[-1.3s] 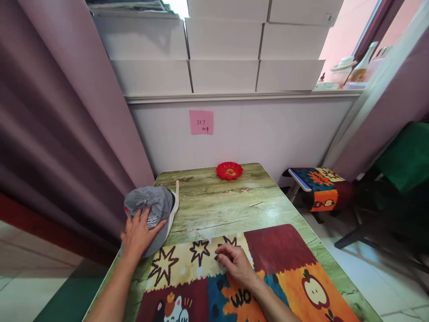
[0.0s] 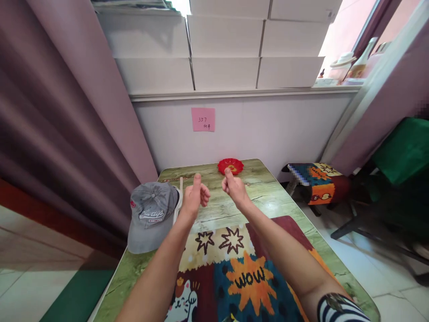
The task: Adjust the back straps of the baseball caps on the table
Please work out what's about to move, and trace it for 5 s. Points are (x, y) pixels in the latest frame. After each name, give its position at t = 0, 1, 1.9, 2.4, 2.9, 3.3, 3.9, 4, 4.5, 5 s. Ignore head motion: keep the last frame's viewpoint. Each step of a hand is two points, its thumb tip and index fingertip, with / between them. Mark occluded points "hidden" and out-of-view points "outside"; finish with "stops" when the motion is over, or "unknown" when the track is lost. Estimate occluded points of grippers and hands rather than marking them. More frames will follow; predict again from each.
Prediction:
grey baseball cap: (151, 215) (151, 215) (151, 215) (153, 210) (186, 188) (239, 190) (236, 196) (236, 196) (234, 197) (220, 196)
left hand: (198, 176)/(208, 196) (205, 171)/(218, 193) (196, 201)/(193, 195) (159, 201)/(159, 204) (181, 190)/(179, 192) (231, 201)/(235, 195) (209, 196)/(206, 188) (211, 199)/(211, 193) (217, 204)/(220, 205) (206, 196)/(208, 193)
right hand: (227, 170)/(224, 191) (233, 163)/(228, 182) (219, 211)/(219, 217) (218, 211)/(219, 217) (219, 197)/(216, 193) (241, 183)/(238, 183) (248, 205)/(235, 203) (249, 207)/(237, 199) (239, 208)/(232, 199) (236, 201)/(227, 189)

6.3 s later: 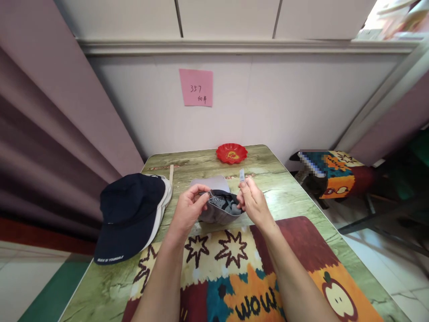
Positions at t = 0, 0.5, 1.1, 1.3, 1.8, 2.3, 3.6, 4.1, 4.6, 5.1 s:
left hand: (212, 194)/(210, 192) (219, 197)/(216, 193) (225, 200)/(227, 188) (224, 198)/(226, 191) (221, 195)/(221, 190) (225, 196)/(224, 190) (226, 203)/(226, 195) (224, 201)/(226, 198) (227, 202)/(229, 198) (231, 208)/(232, 196)
right hand: (241, 182)/(239, 189) (235, 188)/(233, 191) (225, 193)/(227, 197) (224, 193)/(225, 197) (233, 184)/(232, 190) (229, 189)/(230, 199) (229, 191)/(228, 188) (224, 195)/(226, 199) (231, 194)/(231, 197) (237, 185)/(238, 190)

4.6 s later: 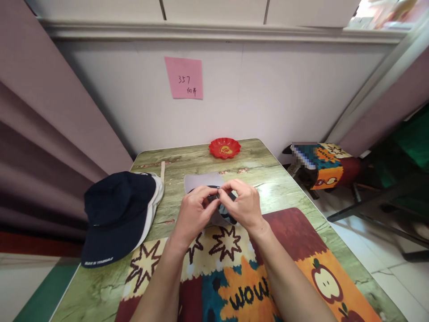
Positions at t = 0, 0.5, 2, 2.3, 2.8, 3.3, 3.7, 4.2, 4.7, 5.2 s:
grey baseball cap: (212, 199) (212, 198) (204, 188) (206, 188) (209, 187) stops
left hand: (218, 199)/(221, 195) (222, 204)/(223, 192) (206, 200)/(209, 201) (212, 197)/(209, 198) (216, 198)/(212, 196) stops
right hand: (222, 190)/(222, 194) (228, 181)/(228, 187) (217, 194)/(216, 199) (217, 186)/(216, 190) (219, 192)/(221, 197) (221, 197)/(223, 201) (221, 196)/(218, 197) (225, 198)/(215, 197) (224, 196)/(215, 198) (222, 196)/(219, 198)

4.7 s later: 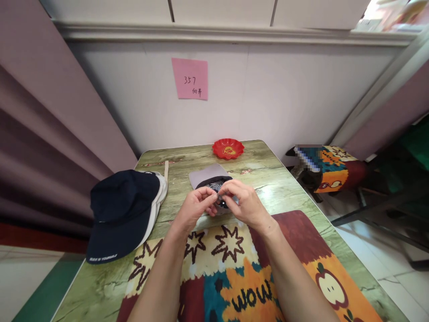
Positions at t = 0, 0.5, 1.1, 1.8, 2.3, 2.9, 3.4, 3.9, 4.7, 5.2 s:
left hand: (220, 196)/(217, 199) (222, 198)/(218, 198) (224, 199)/(219, 201) (212, 191)/(207, 188) (217, 193)/(213, 199) (207, 193)/(205, 189) (214, 197)/(212, 196) (214, 202)/(211, 191) (214, 198)/(215, 192) (215, 199)/(215, 195)
right hand: (228, 196)/(220, 197) (227, 196)/(223, 198) (224, 197)/(221, 200) (221, 198)/(215, 191) (220, 197)/(215, 191) (219, 198)/(216, 192) (223, 198)/(221, 196) (222, 195)/(219, 194) stops

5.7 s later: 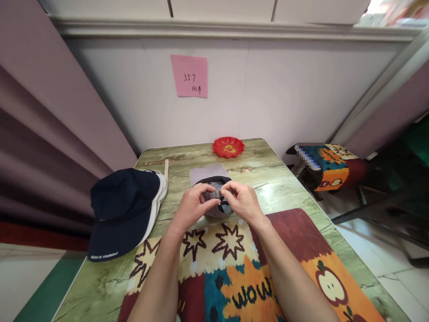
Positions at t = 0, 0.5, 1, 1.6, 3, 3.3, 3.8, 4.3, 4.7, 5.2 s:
grey baseball cap: (212, 190) (211, 190) (211, 191) (211, 191) (215, 204) (214, 210) (214, 206) stops
left hand: (219, 200)/(216, 194) (215, 196)/(213, 197) (204, 192)/(203, 194) (205, 196)/(204, 196) (182, 189)/(183, 187) (189, 186)/(185, 183) (214, 196)/(211, 182) (189, 187)/(188, 187) (198, 197)/(192, 206) (199, 197)/(193, 203)
right hand: (224, 191)/(221, 195) (221, 193)/(219, 197) (225, 191)/(221, 188) (226, 191)/(229, 199) (245, 182)/(236, 181) (240, 179)/(242, 173) (220, 197)/(218, 182) (237, 184)/(236, 189) (226, 198)/(238, 215) (226, 202)/(233, 203)

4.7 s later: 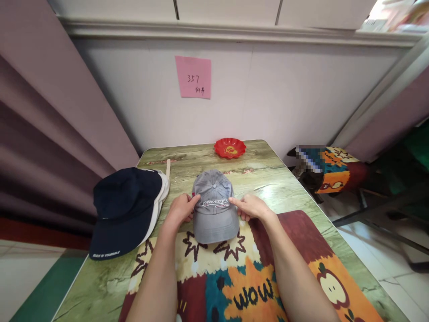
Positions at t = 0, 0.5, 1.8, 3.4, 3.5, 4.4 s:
grey baseball cap: (215, 207) (215, 205) (271, 174) (275, 172) (275, 171) (275, 180)
navy baseball cap: (125, 210) (125, 210) (125, 210) hidden hidden (77, 195)
left hand: (200, 197)/(194, 206) (201, 197)/(195, 203) (208, 197)/(201, 200) unknown
right hand: (228, 199)/(240, 216) (228, 202)/(235, 204) (292, 180)/(292, 178) (268, 189)/(284, 173) (272, 189)/(285, 172) (242, 183)/(246, 176)

